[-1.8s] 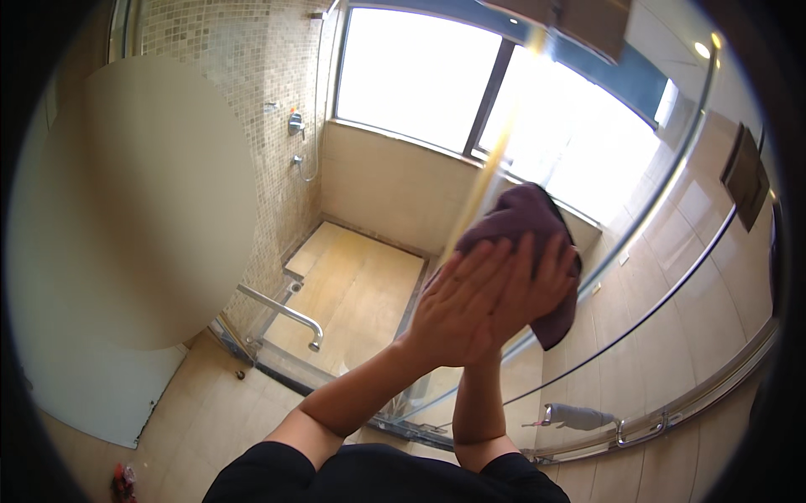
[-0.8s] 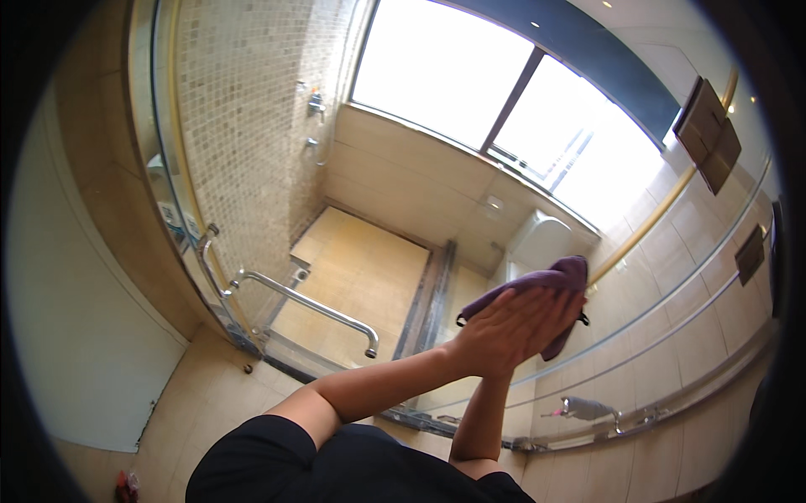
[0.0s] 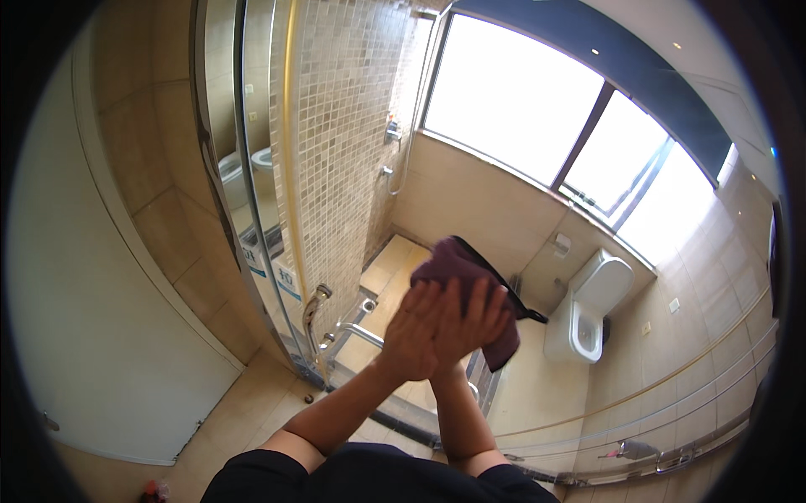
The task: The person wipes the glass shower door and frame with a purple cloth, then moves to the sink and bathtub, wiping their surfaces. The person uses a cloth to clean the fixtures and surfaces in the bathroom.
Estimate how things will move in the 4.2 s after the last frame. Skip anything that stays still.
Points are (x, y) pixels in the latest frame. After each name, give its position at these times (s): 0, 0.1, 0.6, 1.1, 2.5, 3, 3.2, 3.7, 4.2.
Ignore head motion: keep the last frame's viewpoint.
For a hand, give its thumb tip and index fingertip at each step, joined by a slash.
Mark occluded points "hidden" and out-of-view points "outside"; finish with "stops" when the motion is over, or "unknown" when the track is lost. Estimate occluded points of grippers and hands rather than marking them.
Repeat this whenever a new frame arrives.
purple and dark gray cleaning cloth: (466, 287) (429, 275) (493, 310) (314, 232) (358, 246) (487, 376) (503, 384) (346, 343) (459, 405)
left hand: (437, 337)/(440, 295) (400, 325)/(402, 285) (473, 355)/(499, 323) (286, 271)/(282, 232) (363, 267)/(346, 234) (488, 400)/(511, 390) (509, 399)/(539, 395) (356, 361)/(343, 333) (460, 425)/(475, 411)
right hand: (432, 293)/(447, 275) (399, 287)/(404, 267) (461, 314)/(510, 315) (278, 246)/(274, 219) (347, 263)/(339, 226) (490, 389)/(512, 377) (492, 393)/(515, 380) (340, 352)/(330, 331) (462, 416)/(475, 407)

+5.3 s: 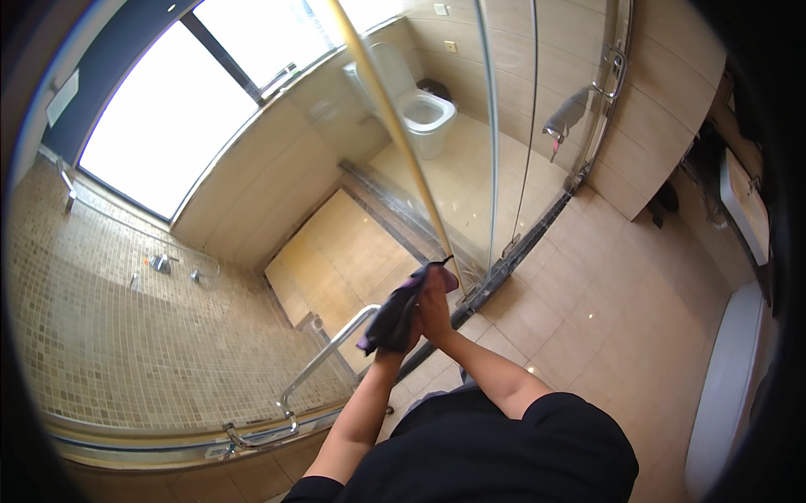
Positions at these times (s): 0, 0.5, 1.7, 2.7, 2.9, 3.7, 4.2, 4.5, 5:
purple and dark gray cleaning cloth: (401, 311) (449, 240) (477, 255) (328, 400) (307, 411) (251, 429) (241, 420) (176, 424) (222, 427)
left hand: (424, 311)/(418, 287) (473, 258)/(470, 225) (503, 244)/(504, 236) (345, 401)/(338, 390) (324, 413)/(318, 406) (274, 444)/(262, 431) (270, 437)/(247, 422) (201, 437)/(179, 424) (239, 438)/(226, 421)
right hand: (409, 304)/(413, 282) (448, 238)/(471, 211) (469, 249)/(464, 248) (320, 404)/(319, 400) (303, 418)/(301, 412) (261, 432)/(250, 420) (255, 432)/(241, 425) (193, 433)/(182, 427) (241, 436)/(238, 433)

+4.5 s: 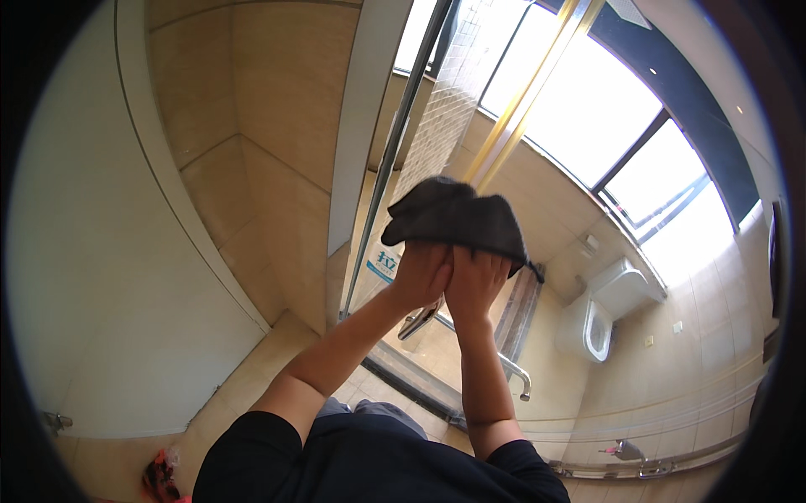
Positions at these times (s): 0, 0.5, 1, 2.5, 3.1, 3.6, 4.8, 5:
purple and dark gray cleaning cloth: (456, 220) (413, 261) (465, 146) (366, 269) (396, 280) (394, 319) (457, 364) (482, 378)
left hand: (452, 266)/(454, 224) (420, 295)/(423, 266) (446, 203)/(452, 181) (367, 292)/(382, 272) (389, 300)/(413, 288) (373, 340)/(405, 333) (457, 381)/(468, 377) (480, 393)/(492, 390)
right hand: (450, 249)/(453, 230) (408, 289)/(406, 281) (450, 181)/(457, 169) (371, 267)/(382, 254) (396, 288)/(413, 279) (382, 322)/(403, 316) (458, 362)/(476, 361) (480, 374)/(495, 374)

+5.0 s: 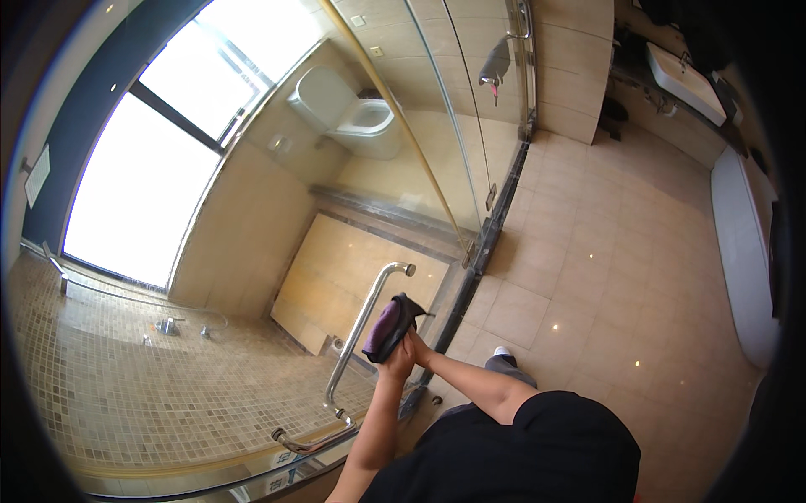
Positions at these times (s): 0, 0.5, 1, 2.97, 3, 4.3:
purple and dark gray cleaning cloth: (392, 328) (421, 246) (413, 244) (445, 95) (445, 97) (445, 111)
left hand: (407, 332)/(404, 317) (435, 252)/(432, 236) (436, 247)/(435, 235) (465, 102)/(451, 85) (465, 103)/(450, 86) (466, 119)/(448, 102)
right hand: (389, 328)/(389, 306) (408, 247)/(411, 224) (410, 249)/(414, 225) (432, 123)/(424, 110) (433, 123)/(425, 111) (441, 124)/(430, 117)

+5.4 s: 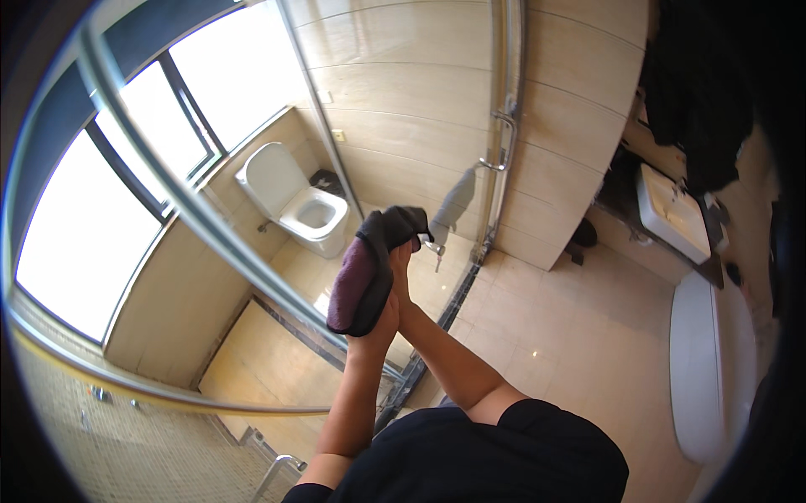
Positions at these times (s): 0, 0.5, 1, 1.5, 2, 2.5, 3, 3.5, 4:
purple and dark gray cleaning cloth: (370, 267) (394, 319) (399, 216) (415, 274) (384, 203) (469, 174) (421, 202) (455, 118) (479, 161)
left hand: (390, 286)/(386, 264) (413, 325)/(412, 320) (417, 243)/(410, 225) (437, 276)/(433, 263) (411, 226)/(388, 214) (486, 175)/(483, 163) (450, 218)/(419, 203) (467, 138)/(458, 122) (493, 162)/(488, 149)
right hand: (357, 269)/(366, 235) (390, 322)/(395, 300) (390, 223)/(397, 196) (398, 282)/(399, 260) (393, 218)/(384, 203) (459, 180)/(459, 162) (422, 224)/(415, 216) (454, 126)/(451, 111) (467, 171)/(468, 154)

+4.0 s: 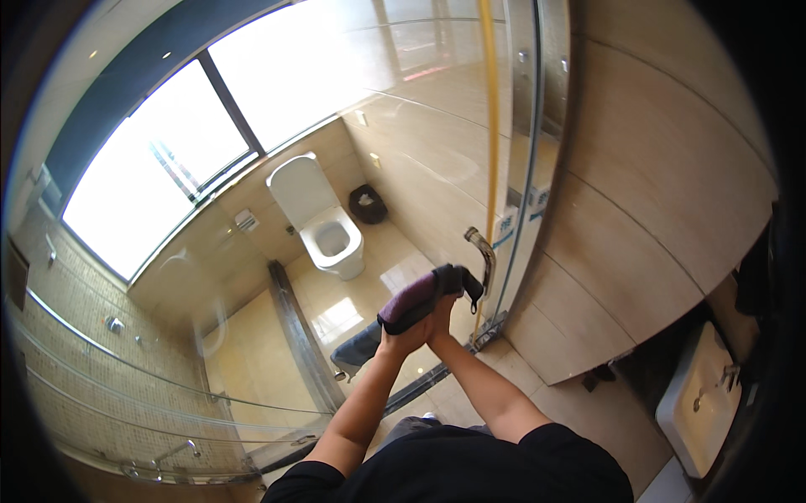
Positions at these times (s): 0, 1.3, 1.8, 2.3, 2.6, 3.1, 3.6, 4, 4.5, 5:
purple and dark gray cleaning cloth: (426, 294) (413, 317) (395, 335) (433, 330) (404, 353) (469, 308) (406, 359) (474, 300) (483, 287) (495, 264)
left hand: (435, 307)/(435, 287) (424, 327)/(431, 317) (413, 346)/(416, 342) (442, 339)/(440, 333) (419, 358)/(421, 349) (478, 318)/(480, 308) (417, 367)/(419, 360) (489, 310)/(491, 300) (501, 293)/(502, 281) (505, 285)/(488, 263)
right hand: (412, 297)/(427, 272) (397, 318)/(407, 301) (386, 338)/(386, 321) (434, 333)/(426, 318) (411, 352)/(399, 339) (469, 313)/(470, 297) (411, 355)/(404, 344) (475, 305)/(467, 292) (492, 289)/(480, 279) (491, 266)/(497, 251)

